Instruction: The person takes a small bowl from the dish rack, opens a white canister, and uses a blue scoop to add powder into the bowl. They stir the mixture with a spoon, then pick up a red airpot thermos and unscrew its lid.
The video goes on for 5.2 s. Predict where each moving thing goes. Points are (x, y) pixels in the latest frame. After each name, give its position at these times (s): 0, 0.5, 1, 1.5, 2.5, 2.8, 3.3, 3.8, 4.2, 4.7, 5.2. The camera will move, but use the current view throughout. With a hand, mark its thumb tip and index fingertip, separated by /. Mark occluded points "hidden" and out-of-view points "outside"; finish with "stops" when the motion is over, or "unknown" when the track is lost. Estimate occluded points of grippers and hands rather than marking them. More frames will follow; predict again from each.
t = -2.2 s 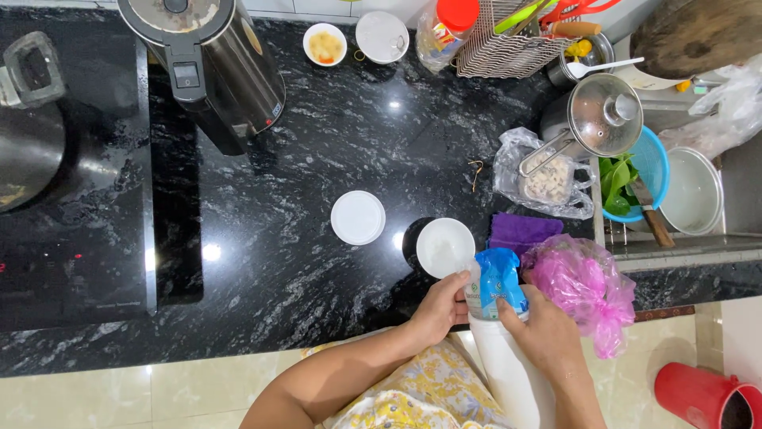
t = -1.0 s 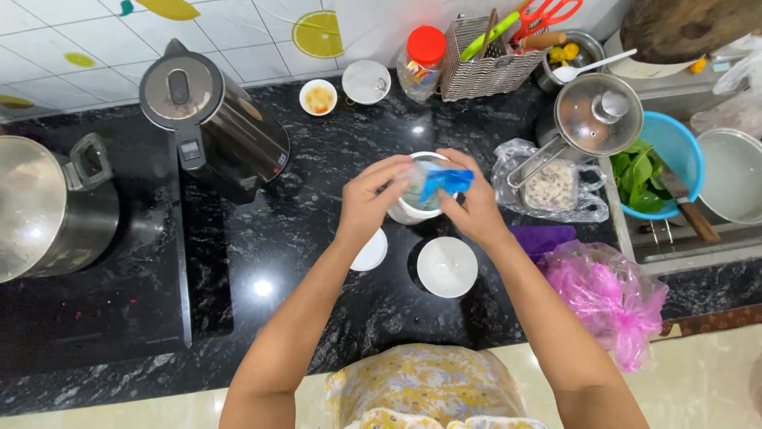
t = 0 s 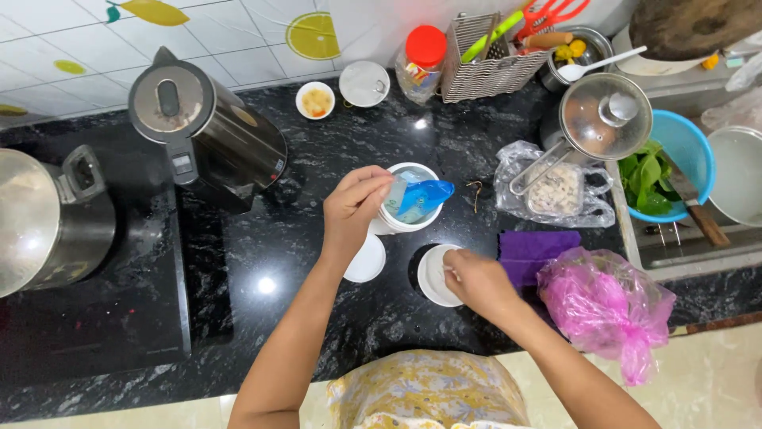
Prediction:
blue and clear plastic packet: (419, 195) (397, 199) (399, 200) (400, 202) (399, 212) (400, 210) (408, 205) (411, 204) (417, 209) stops
left hand: (385, 188)/(392, 179) (375, 191)/(378, 180) (376, 194)/(379, 181) (377, 195)/(378, 183) (379, 203)/(382, 200) (382, 206)/(381, 205) (385, 207)/(383, 204) (389, 203)/(386, 202) (392, 209)/(389, 208) stops
right hand: (448, 271)/(450, 266) (402, 196)/(401, 180) (405, 189)/(406, 178) (403, 192)/(405, 182) (388, 193)/(386, 190) (387, 191)/(390, 188) (468, 265)/(468, 260) (453, 281)/(453, 280) (454, 226)/(460, 218) (399, 198)/(399, 193) (430, 209)/(425, 201)

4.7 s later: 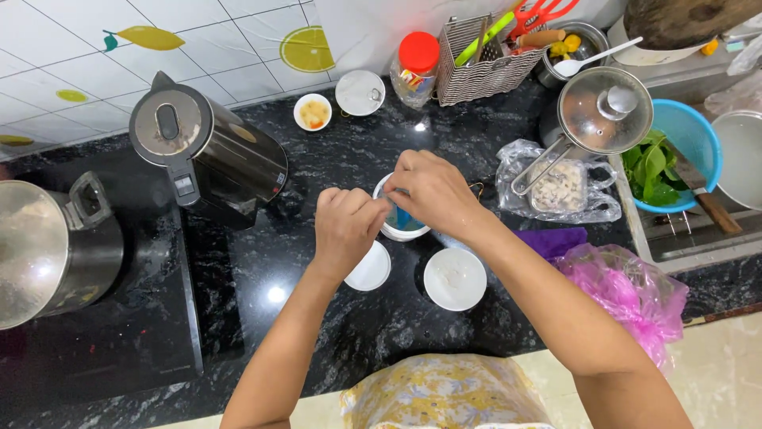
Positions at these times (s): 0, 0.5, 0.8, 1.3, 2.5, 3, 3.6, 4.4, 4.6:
left hand: (386, 211)/(386, 209) (387, 210)/(383, 207) (384, 201)/(380, 200) (383, 198)/(381, 199) (386, 203)/(384, 202) (382, 206)/(380, 203) (377, 203)/(372, 188) (367, 198)/(365, 177) (370, 200)/(368, 180)
right hand: (392, 198)/(392, 193) (421, 206)/(416, 198) (476, 268)/(467, 261) (468, 272)/(458, 268) (436, 211)/(443, 206) (391, 190)/(383, 180) (409, 180)/(403, 168) (386, 201)/(376, 198) (408, 183)/(394, 174)

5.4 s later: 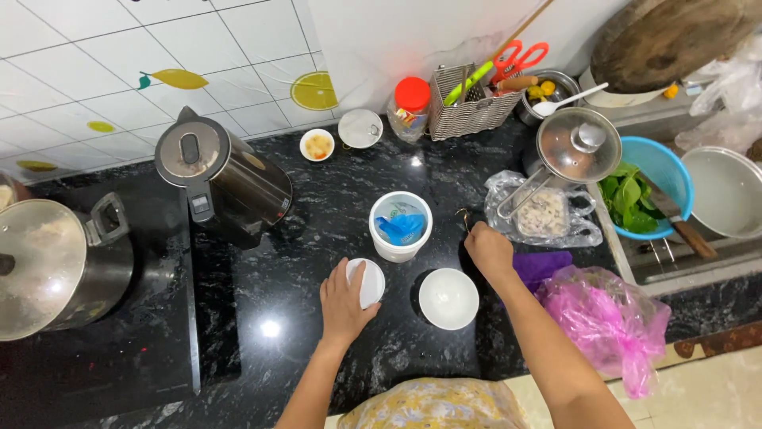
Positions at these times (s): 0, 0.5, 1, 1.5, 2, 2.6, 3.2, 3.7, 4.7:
white plastic canister: (400, 226) (400, 226) (400, 226) (400, 226) (408, 236) (389, 253) (401, 254) (398, 240) (373, 300)
round white canister lid: (364, 282) (348, 285) (319, 270) (379, 243) (409, 219) (388, 239) (406, 244) (396, 228) (365, 300)
thin rubber band: (464, 219) (456, 219) (413, 226) hidden hidden hidden hidden hidden hidden
left hand: (375, 307)/(360, 265) (370, 304)/(338, 266) (349, 289)/(308, 252) (403, 275)/(363, 212) (439, 262)/(379, 188) (412, 277)/(372, 213) (416, 279)/(397, 219) (426, 243)/(389, 219) (406, 298)/(358, 271)
right hand: (470, 233)/(476, 235) (462, 228)/(468, 228) (424, 226)/(430, 224) (413, 197)/(409, 185) (427, 214)/(400, 177) (395, 277)/(375, 214) (421, 279)/(387, 252) (385, 250)/(377, 211) (374, 317)/(351, 283)

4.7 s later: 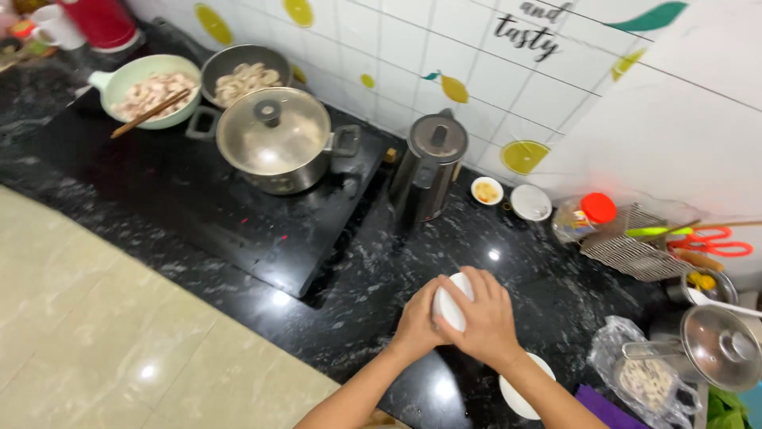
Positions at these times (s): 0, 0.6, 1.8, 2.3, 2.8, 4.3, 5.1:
white plastic canister: (443, 310) (394, 368) hidden hidden outside outside outside
round white canister lid: (452, 302) (395, 370) hidden hidden outside outside outside
small white bowl: (526, 386) (526, 386) (540, 371) (436, 301) (141, 208) (125, 85) (28, 12)
left hand: (460, 334)/(441, 282) (412, 389)/(394, 325) unknown
right hand: (438, 322)/(444, 282) (380, 400)/(378, 353) (549, 393)/(549, 387) (459, 316)/(474, 297) (168, 206)/(170, 195) (125, 84)/(144, 82) outside

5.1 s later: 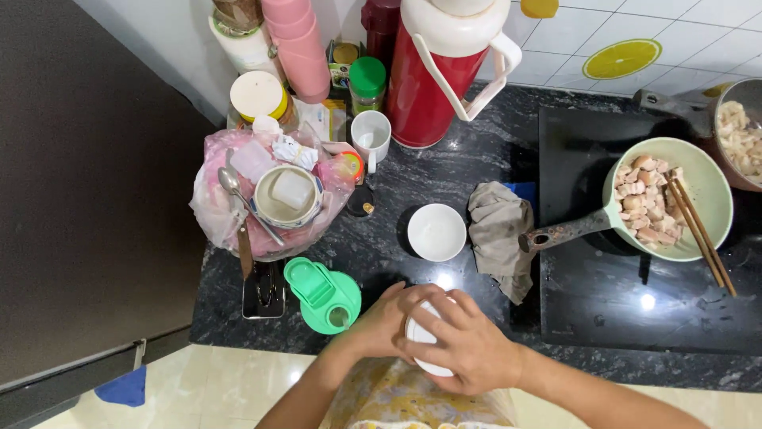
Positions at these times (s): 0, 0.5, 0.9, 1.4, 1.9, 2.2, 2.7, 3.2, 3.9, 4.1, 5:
white plastic canister: (423, 337) (417, 338) (420, 345) (431, 340) (443, 341) stops
blue and clear plastic packet: hidden hidden hidden hidden (449, 336) (449, 336) (448, 348) (448, 354) (439, 350) stops
round white canister lid: (433, 335) (427, 334) (429, 345) (444, 333) (486, 273) (473, 278) (458, 274) stops
left hand: (430, 354)/(433, 293) (434, 355)/(414, 295) (423, 380)/(427, 301) (431, 378)/(436, 301) (436, 330)/(443, 311) (441, 322)/(451, 310) (439, 332)/(442, 326) (441, 336)/(441, 330) (423, 323)/(432, 284) (423, 324)/(432, 284) (425, 327)/(438, 286)
right hand: (431, 373)/(401, 342) (415, 368)/(401, 325) (440, 393)/(415, 321) (476, 384)/(427, 348) (487, 306)/(464, 247) (480, 304)/(467, 253) (464, 360)/(470, 340) (462, 344)/(449, 322) (449, 328)/(438, 314) (450, 328)/(439, 311) (459, 324)/(446, 304)

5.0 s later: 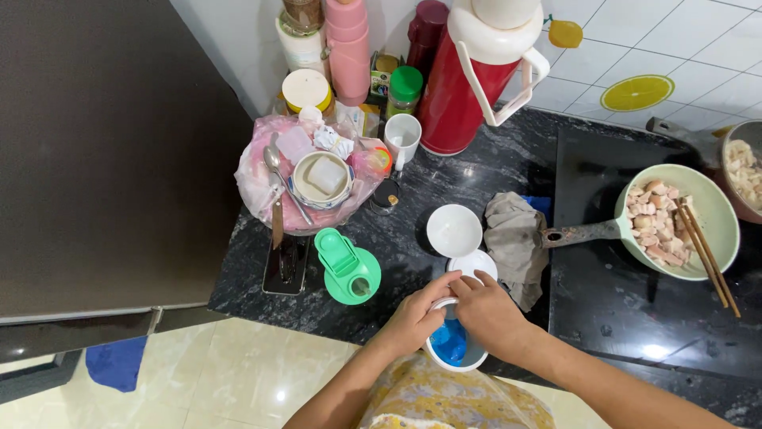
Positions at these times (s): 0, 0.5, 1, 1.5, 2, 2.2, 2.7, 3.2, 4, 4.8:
white plastic canister: (455, 336) (455, 336) (455, 336) (455, 336) (455, 336) (455, 336) (455, 336) (455, 336) (461, 320) (462, 312)
blue and clear plastic packet: (449, 341) (443, 336) (460, 330) (460, 330) (460, 330) (460, 330) (457, 317) (457, 316) (463, 326) (477, 324)
metal spoon: (285, 181) (285, 181) (285, 181) (254, 168) (503, 328) (517, 346) (537, 339) (475, 333) (505, 334) (487, 326)
left hand: (439, 312)/(456, 275) (435, 311)/(463, 287) (260, 174)/(257, 168) (210, 139)/(209, 138) (436, 270)/(432, 261) (467, 287)/(463, 286) (457, 340)/(450, 334) (460, 343)/(453, 335) (449, 361)/(462, 300) (460, 350)/(484, 310)
right hand: (471, 317)/(459, 297) (470, 327)/(464, 318) (490, 326)/(476, 303) (513, 297)/(504, 281) (530, 329)/(531, 293) (544, 351)/(541, 332) (564, 343)/(552, 326) (486, 331)/(486, 317) (524, 333)/(517, 331) (511, 335)/(508, 327)

